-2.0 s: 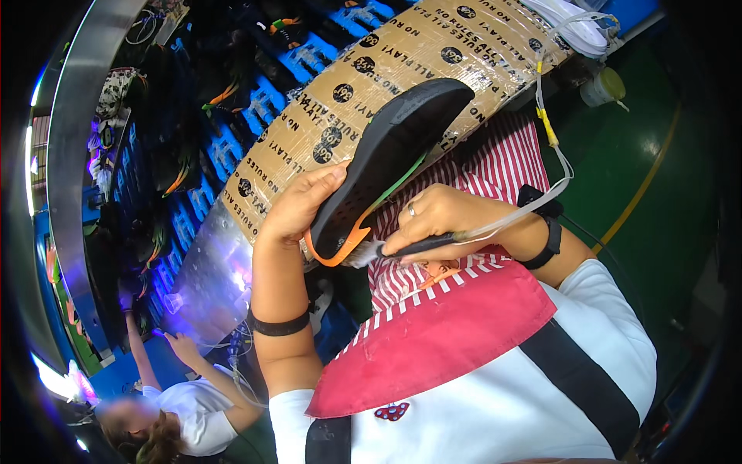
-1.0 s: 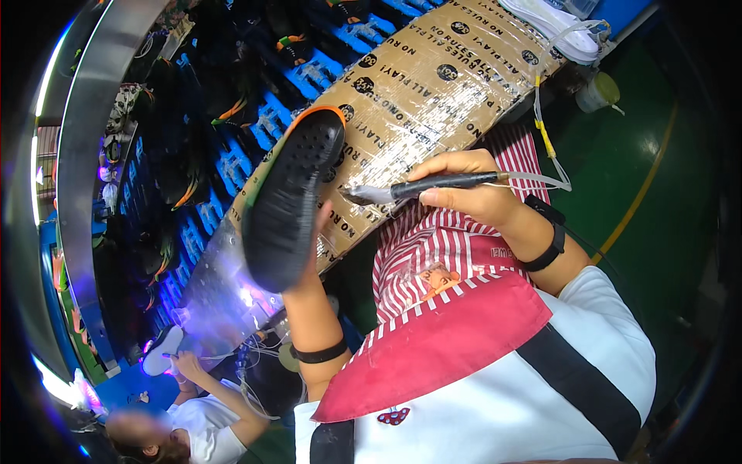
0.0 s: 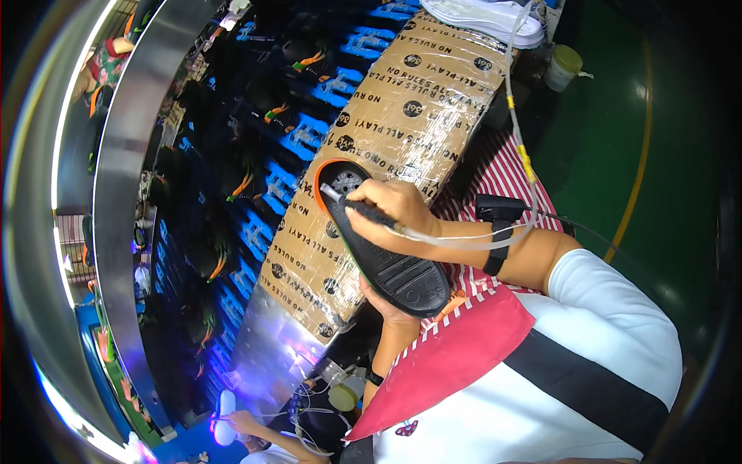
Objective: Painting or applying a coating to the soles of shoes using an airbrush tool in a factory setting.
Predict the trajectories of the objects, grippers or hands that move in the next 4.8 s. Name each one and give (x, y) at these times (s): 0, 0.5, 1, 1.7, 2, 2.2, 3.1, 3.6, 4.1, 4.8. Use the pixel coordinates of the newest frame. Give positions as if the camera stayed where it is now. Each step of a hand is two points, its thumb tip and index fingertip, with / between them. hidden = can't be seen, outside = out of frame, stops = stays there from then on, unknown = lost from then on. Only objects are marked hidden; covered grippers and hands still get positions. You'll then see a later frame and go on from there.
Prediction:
black shoe sole with orange and green trim: (377, 244) (372, 244) (371, 243) (344, 240) (330, 238) (320, 243) (290, 249) (298, 230) (371, 223) (388, 250)
black glue brush with feed tube: (365, 211) (368, 212) (368, 225) (365, 268) (369, 290) (373, 272) (393, 295) (405, 286) (413, 294) (419, 290)
left hand: (356, 275)/(379, 244) (350, 283)/(374, 245) (352, 283)/(372, 245) (336, 284)/(355, 242) (328, 282)/(350, 240) (323, 278)/(347, 237) (290, 280)/(318, 233) (273, 286)/(290, 235) (319, 244)/(346, 222) (344, 226)/(364, 230)
right hand: (353, 213)/(355, 201) (357, 217)/(355, 206) (357, 231)/(362, 219) (360, 277)/(352, 264) (365, 297)/(355, 284) (368, 288)/(360, 272) (397, 307)/(378, 296) (408, 304)/(389, 295) (420, 306)/(402, 301) (424, 300)/(412, 295)

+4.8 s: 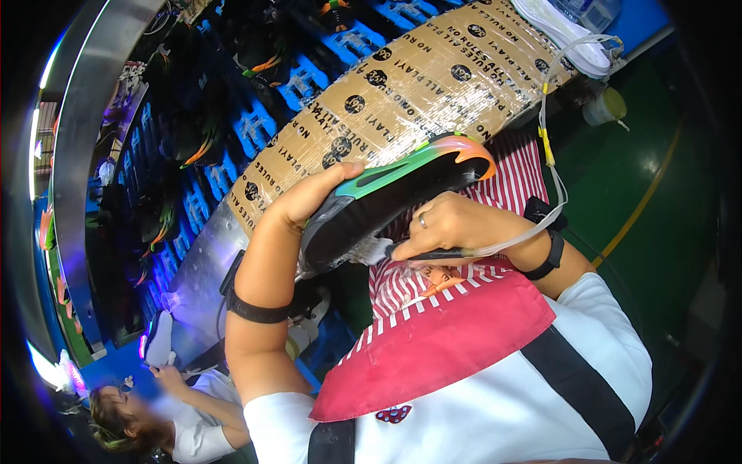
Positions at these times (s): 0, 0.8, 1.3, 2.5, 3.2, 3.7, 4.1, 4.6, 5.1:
black shoe sole with orange and green trim: (392, 200) (363, 188) (358, 183) (359, 192) (358, 191) (323, 183) (281, 174) (58, 135) (80, 62)
black glue brush with feed tube: (417, 254) (413, 226) (421, 189) (457, 142) (423, 142) (438, 111) (459, 80) (458, 85) (463, 87)
left hand: (355, 158)/(371, 170) (327, 164)/(349, 172) (324, 179)/(342, 180) (324, 203)/(359, 193) (322, 206)/(355, 191) (265, 228)/(293, 195) (256, 245)/(222, 222) unknown
right hand: (419, 266)/(408, 257) (419, 241)/(399, 235) (410, 208)/(398, 193) (437, 153)/(434, 141) (409, 152)/(405, 142) (434, 122)/(431, 107) (461, 81)/(457, 76) stops

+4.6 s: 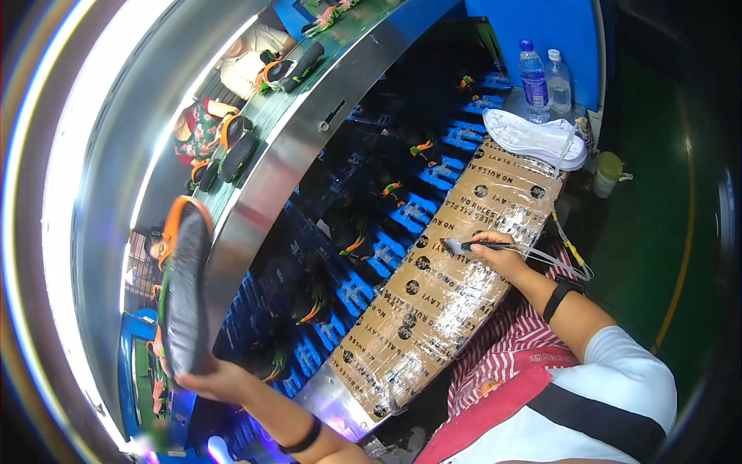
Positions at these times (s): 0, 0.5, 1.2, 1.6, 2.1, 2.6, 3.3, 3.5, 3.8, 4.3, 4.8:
black shoe sole with orange and green trim: (185, 290) (188, 221) stops
black glue brush with feed tube: (478, 246) (480, 247) (479, 247) (480, 249) (479, 252) (477, 255) (471, 266) (469, 265) (474, 259) (536, 230) (586, 219)
left hand: (176, 366)/(168, 351) (198, 293)/(184, 292) (192, 295)/(183, 294) (190, 298)/(182, 295) (186, 300)/(178, 292) (188, 300)/(176, 294) (188, 299)/(174, 295) (186, 299)/(173, 295) (184, 298)/(170, 294) (181, 303)/(171, 299) (177, 301)/(172, 299)
right hand: (474, 246)/(473, 241) (476, 246)/(473, 243) (481, 244)/(476, 243) (480, 247)/(476, 244) (475, 251)/(472, 249) (471, 254)/(466, 253) (461, 269)/(457, 263) (462, 270)/(457, 263) (467, 259)/(462, 258) (534, 226)/(524, 227) (590, 211)/(580, 214)

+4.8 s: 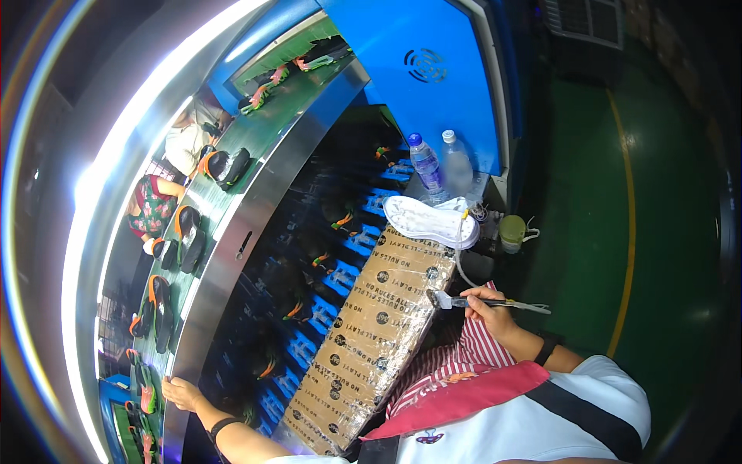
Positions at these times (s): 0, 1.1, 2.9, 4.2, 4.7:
black shoe sole with orange and green trim: (147, 391) (147, 391) (164, 416) (365, 360) (372, 356)
black glue brush with feed tube: (468, 303) (468, 296) (441, 311) (428, 321) (410, 342)
left hand: (170, 378)/(164, 376) (175, 368)/(162, 371) (208, 449)/(200, 443) (363, 377)/(382, 361) (369, 368)/(394, 350)
right hand: (471, 297)/(463, 297) (478, 286)/(467, 289) (443, 304)/(433, 307) (430, 320)/(423, 316) (409, 345)/(403, 339)

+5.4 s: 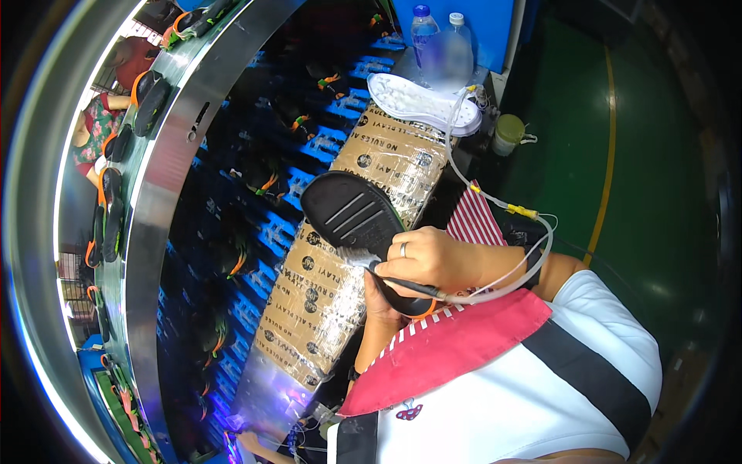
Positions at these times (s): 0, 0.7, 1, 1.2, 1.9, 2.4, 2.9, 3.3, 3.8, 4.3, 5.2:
black shoe sole with orange and green trim: (364, 238) (346, 235) (330, 239) (320, 244) (292, 243) (289, 240) (321, 220) (369, 219) (399, 246) (386, 247) (364, 279)
black glue brush with feed tube: (392, 276) (391, 293) (397, 287) (396, 309) (401, 284) (409, 305) (414, 289) (412, 298) (407, 309) (422, 319) (416, 253)
left hand: (361, 268)/(388, 254) (348, 269)/(374, 246) (333, 268)/(368, 236) (325, 268)/(353, 236) (300, 277)/(326, 233) (298, 285)/(335, 233) (313, 268)/(335, 236) (333, 251)/(356, 243) (362, 254)/(381, 247) (350, 255)/(371, 253) (337, 303)/(373, 276)
right hand: (395, 280)/(391, 268) (402, 303)/(387, 285) (395, 296)/(388, 284) (394, 313)/(385, 303) (402, 299)/(388, 285) (412, 320)/(394, 308) (411, 305)/(400, 293) (415, 315)/(398, 306) (409, 321)/(393, 312) (421, 329)/(406, 321) (408, 260)/(401, 252)

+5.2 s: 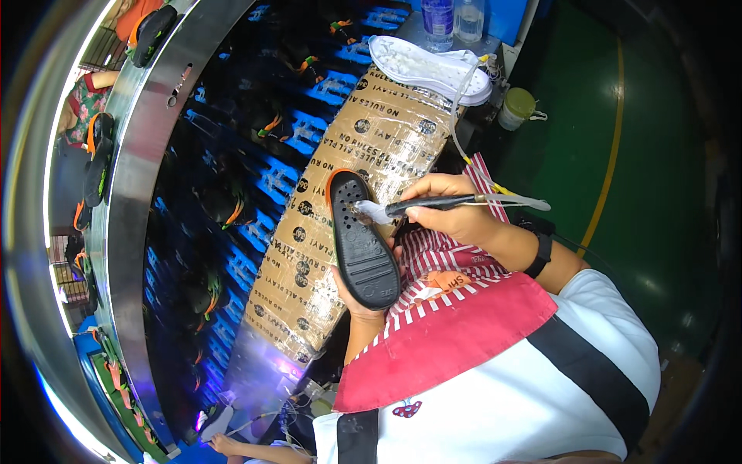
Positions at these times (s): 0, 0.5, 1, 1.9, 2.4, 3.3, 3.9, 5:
black shoe sole with orange and green trim: (362, 239) hidden hidden hidden hidden hidden (317, 225) (292, 240)
black glue brush with feed tube: (420, 205) (392, 187) (380, 212) (361, 224) (373, 236) (369, 257) (369, 289) (380, 306)
right hand: (412, 211)/(404, 204) (382, 193)/(383, 181) (365, 221)/(366, 207) (352, 232)/(350, 216) (358, 249)/(352, 233) (360, 266)/(358, 252) (366, 298)/(355, 282) (381, 321)/(365, 304)

